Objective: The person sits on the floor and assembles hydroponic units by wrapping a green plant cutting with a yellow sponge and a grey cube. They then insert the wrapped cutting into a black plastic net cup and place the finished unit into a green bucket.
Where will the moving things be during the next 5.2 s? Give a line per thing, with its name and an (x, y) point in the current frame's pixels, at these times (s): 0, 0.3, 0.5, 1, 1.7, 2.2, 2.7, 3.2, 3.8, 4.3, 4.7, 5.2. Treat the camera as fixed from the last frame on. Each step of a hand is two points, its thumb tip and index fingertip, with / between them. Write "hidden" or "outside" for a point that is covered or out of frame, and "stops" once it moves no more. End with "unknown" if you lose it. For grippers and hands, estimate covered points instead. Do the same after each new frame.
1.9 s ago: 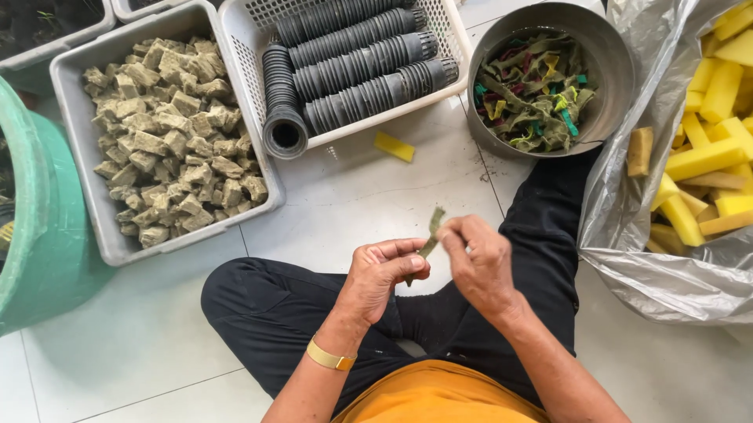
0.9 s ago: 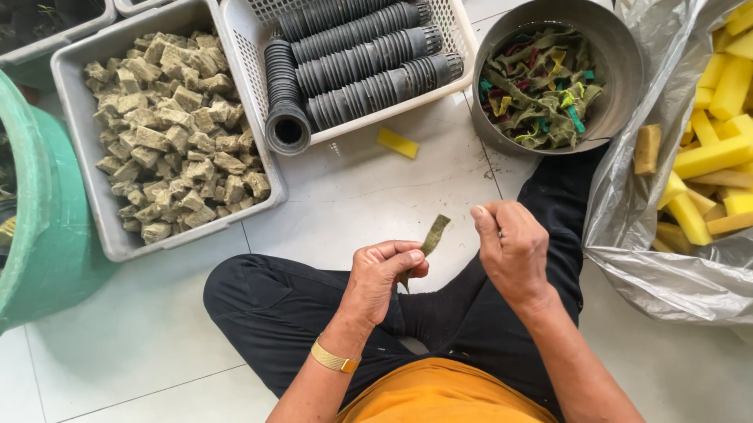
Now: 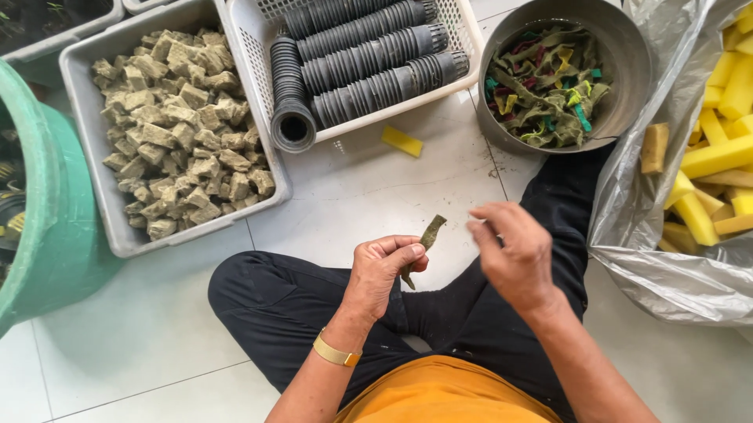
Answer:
olive green strip (cutting or cloth wick): (425, 242) (429, 248) (431, 250) (430, 251) (438, 259) (432, 257) (428, 276) (429, 284) (431, 281) (428, 278) (444, 248) (424, 242)
left hand: (418, 246)/(424, 242) (427, 250)/(434, 243) (421, 254)/(429, 247) (425, 257)/(432, 248) (428, 266)/(437, 255) (428, 254)/(437, 257) (435, 263)/(442, 262) (436, 265)/(447, 259) (434, 270)/(445, 259) (429, 270)/(438, 257) (427, 274)/(422, 252) (423, 251)/(438, 256)
right hand: (475, 215)/(481, 219) (439, 242)/(441, 238) (472, 218)/(473, 222) (441, 244)/(446, 245) (472, 220)/(467, 222) (451, 251)/(448, 241) (451, 255)/(453, 253) (447, 255)/(445, 246) (454, 257)/(455, 246) (486, 225)/(492, 229) (484, 225)/(477, 221) (429, 297)/(430, 284)

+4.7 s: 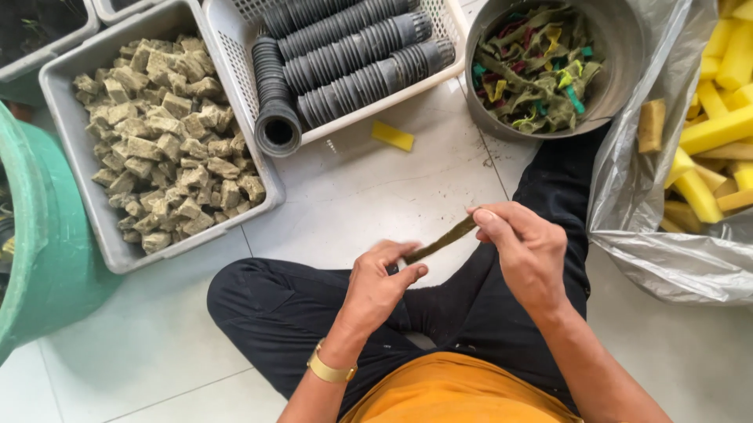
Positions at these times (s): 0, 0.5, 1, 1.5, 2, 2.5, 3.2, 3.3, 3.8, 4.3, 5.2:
olive green strip (cutting or cloth wick): (441, 241) (420, 235) (416, 236) (412, 233) (405, 226) (323, 221) (358, 242) (367, 246) (427, 258) (444, 250) (420, 246)
left hand: (425, 268)/(420, 246) (419, 245)/(436, 249) (417, 243)/(426, 240) (414, 240)/(421, 240) (411, 240)/(415, 238) (322, 224)/(327, 217) (352, 244)/(357, 237) (365, 247)/(370, 240) (426, 265)/(431, 262) (430, 292)/(438, 271) (413, 233)/(427, 239)
right hand: (480, 216)/(473, 212) (426, 291)/(426, 278) (447, 261)/(448, 244) (436, 272)/(438, 272) (424, 259)/(427, 253) (439, 239)/(451, 244) (407, 216)/(402, 197) (460, 170)/(476, 143) (430, 236)/(425, 228) (466, 214)/(458, 205) (437, 245)/(425, 228)

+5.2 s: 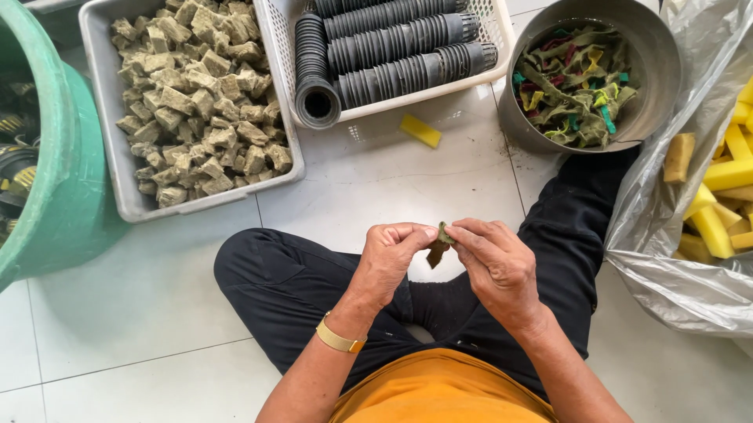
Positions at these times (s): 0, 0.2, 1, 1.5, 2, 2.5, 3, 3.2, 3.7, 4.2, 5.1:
olive green strip (cutting or cloth wick): (439, 244) (443, 239) (440, 254) (429, 272) (431, 252) (454, 231) (466, 176) (471, 180) (452, 178) (432, 217) (405, 212)
yellow sponge strip: (420, 129) (420, 129) (420, 129) (420, 129) (420, 129) (420, 129) (420, 129) (441, 128) (438, 154) (402, 196) (365, 180)
left hand: (432, 231)/(445, 238) (437, 235)/(445, 238) (439, 232)/(446, 253) (446, 244)/(448, 244) (431, 239)/(439, 240) (446, 244)/(446, 234) (425, 132)/(432, 110) (423, 143)/(431, 117) (439, 170)/(427, 145) (421, 219)/(413, 178) (386, 188)/(381, 168)
right hand: (457, 245)/(449, 225) (464, 247)/(447, 227) (461, 233)/(453, 229) (453, 238)/(450, 230) (450, 243)/(445, 229) (473, 224)/(466, 214) (465, 158)/(462, 155) (467, 165)/(464, 161) (457, 177)/(452, 170) (438, 205)/(435, 190) (415, 217)/(415, 200)

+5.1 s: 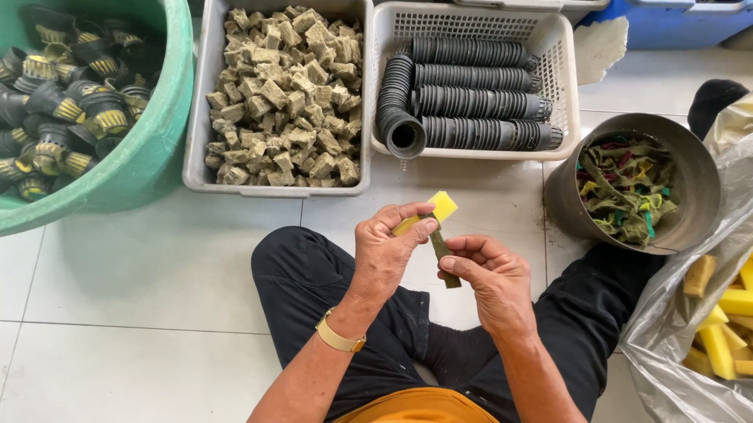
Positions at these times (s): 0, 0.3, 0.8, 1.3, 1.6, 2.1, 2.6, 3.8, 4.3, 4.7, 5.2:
olive green strip (cutting or cloth wick): (442, 251) (422, 239) (338, 191) (272, 117) (281, 122) hidden hidden (313, 126) (362, 141) (458, 183) hidden
yellow sponge strip: (428, 214) (399, 203) (321, 168) (268, 108) (272, 114) (283, 112) (286, 112) (309, 121) (354, 140) (461, 177) (499, 219)
grey rockwool cube: hidden hidden hidden hidden hidden (347, 159) (364, 148) (325, 138) (374, 156) (472, 210) (510, 234)
left hand: (434, 225)/(433, 207) (403, 210)/(401, 200) (319, 184)/(319, 173) (272, 121)/(259, 107) (282, 126)/(272, 110) (292, 127)/(294, 116) (316, 129)/(309, 119) (328, 151)/(327, 130) (365, 166)/(371, 142) (449, 209)/(467, 191) (483, 239)/(498, 206)
right hand: (449, 259)/(450, 243) (448, 263)/(448, 251) (457, 235)/(456, 230) (374, 187)/(369, 173) (352, 176)/(337, 163) (357, 167)/(350, 147) (368, 154)/(370, 147) (378, 140)/(376, 136) (381, 172)/(386, 147) (481, 224)/(480, 203) (521, 246)/(516, 227)

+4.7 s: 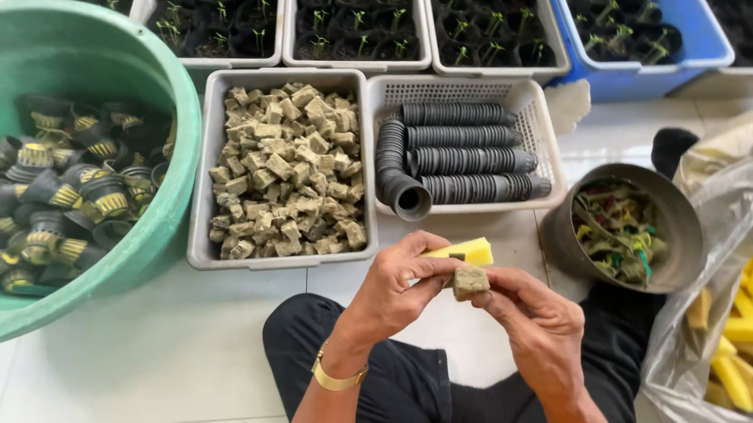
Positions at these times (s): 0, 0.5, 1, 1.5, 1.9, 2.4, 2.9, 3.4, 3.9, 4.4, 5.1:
olive green strip (cutting or cloth wick): (456, 256) hidden hidden hidden (497, 345) (500, 347) (503, 350) (506, 352) hidden hidden hidden
yellow sponge strip: (460, 253) (499, 294) (511, 315) (506, 304) (498, 306) (495, 302) (496, 305) (508, 325) (513, 321) (507, 329) (503, 345)
grey rockwool cube: (471, 281) (512, 306) (521, 318) (498, 311) (490, 306) (489, 305) (483, 302) (494, 325) (508, 312) (502, 313) (494, 326)
left hand: (449, 282)/(466, 265) (488, 315)/(500, 282) (508, 343)/(516, 311) (495, 318)/(495, 304) (485, 311)/(483, 301) (489, 324)/(486, 297) (476, 315)/(470, 289) (493, 337)/(495, 314) (500, 338)/(491, 280) (485, 335)/(470, 285) (503, 349)/(498, 321)
right hand: (480, 293)/(476, 272) (522, 315)/(514, 296) (525, 325)/(523, 304) (513, 324)/(526, 315) (502, 328)/(513, 315) (508, 333)/(513, 318) (507, 342)/(520, 321) (521, 344)/(515, 320) (514, 328)/(524, 311) (510, 329)/(518, 316) (516, 349)/(510, 332)

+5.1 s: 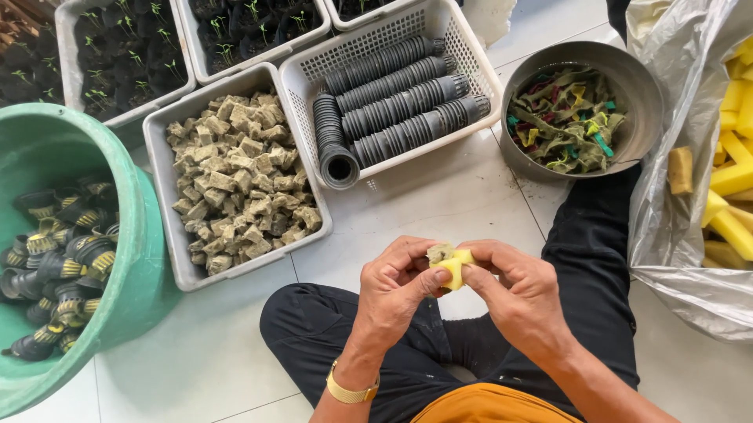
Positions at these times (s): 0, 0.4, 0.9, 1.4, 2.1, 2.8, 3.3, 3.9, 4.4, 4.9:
olive green strip (cutting or cloth wick): hidden hidden hidden hidden hidden (432, 310) (421, 317) (444, 287) (436, 241) (425, 215)
yellow sponge strip: (452, 268) (455, 274) (454, 275) (466, 259) (443, 265) (452, 273) (446, 281) (462, 266) (466, 223) (463, 210)
grey rockwool cube: (439, 253) (445, 260) hidden hidden hidden (444, 269) (455, 272) (478, 254) (487, 215) (493, 210)
black plastic net cup: (339, 169) (339, 169) (339, 169) (339, 169) (339, 169) (339, 169) (339, 169) (339, 169) (353, 174) (373, 221)
left hand: (445, 272)/(444, 246) (446, 287)/(450, 253) (454, 283)/(461, 258) (456, 268)/(452, 251) (436, 263)/(436, 250) (443, 286)/(443, 260) (445, 288)/(448, 272) (430, 287)/(438, 282) (375, 189)/(341, 154) (408, 240)/(352, 182)
right hand: (467, 269)/(460, 254) (470, 280)/(461, 258) (465, 280)/(459, 262) (470, 270)/(469, 252) (446, 281)/(454, 262) (462, 287)/(458, 269) (458, 295)/(445, 272) (483, 273)/(475, 254) (484, 232)/(485, 203) (482, 221)/(497, 188)

